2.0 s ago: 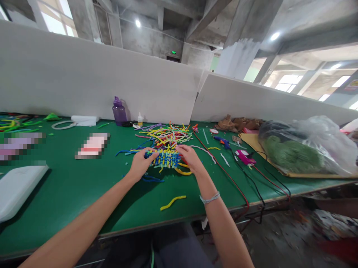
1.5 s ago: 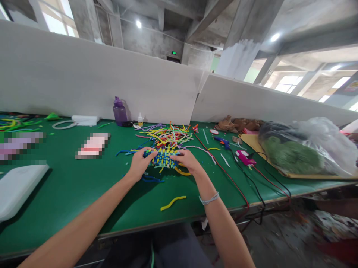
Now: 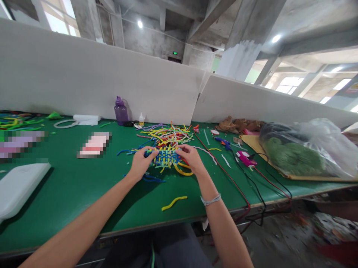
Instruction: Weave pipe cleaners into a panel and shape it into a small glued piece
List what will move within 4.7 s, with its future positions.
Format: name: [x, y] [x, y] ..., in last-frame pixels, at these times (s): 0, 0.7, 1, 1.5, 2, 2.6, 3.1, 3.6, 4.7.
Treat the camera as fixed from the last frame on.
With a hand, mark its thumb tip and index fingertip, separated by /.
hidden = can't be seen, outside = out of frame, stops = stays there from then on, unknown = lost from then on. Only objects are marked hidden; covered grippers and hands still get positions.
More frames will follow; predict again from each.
woven blue and yellow pipe cleaner panel: [165, 157] [165, 156] [164, 156] [165, 157] [165, 158] [166, 159] [167, 162] [166, 164] [165, 165]
left hand: [159, 152]/[157, 152] [157, 150]/[155, 150] [157, 150]/[155, 150] [157, 150]/[155, 150] [157, 150]/[155, 150] [160, 153]/[158, 152] [163, 157]/[161, 158] [163, 156]/[161, 154] [165, 159]/[158, 163]
right hand: [176, 151]/[176, 150] [178, 151]/[178, 149] [178, 152]/[177, 151] [177, 151]/[177, 152] [175, 155]/[175, 157] [175, 157]/[176, 158] [173, 157]/[174, 158] [171, 164]/[173, 165] [168, 160]/[171, 163]

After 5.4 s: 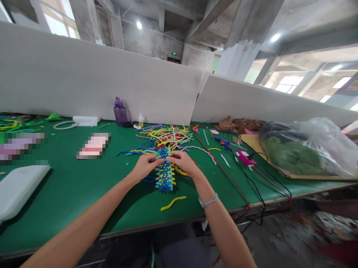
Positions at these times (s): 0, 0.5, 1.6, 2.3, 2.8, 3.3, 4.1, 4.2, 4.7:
woven blue and yellow pipe cleaner panel: [164, 170] [163, 175] [162, 176] [162, 177] stops

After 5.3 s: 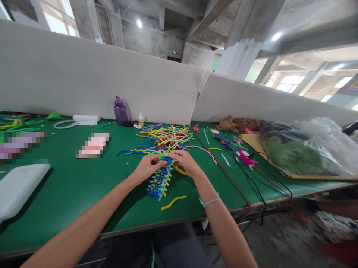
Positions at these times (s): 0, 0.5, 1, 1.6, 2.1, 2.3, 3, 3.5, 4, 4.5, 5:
left hand: [168, 163]/[165, 164] [167, 163]/[163, 165] [168, 165]/[161, 168] [168, 163]/[160, 167] [167, 163]/[159, 166] [166, 162]/[160, 166] [166, 160]/[165, 158] [166, 160]/[164, 160] [164, 159]/[159, 163] stops

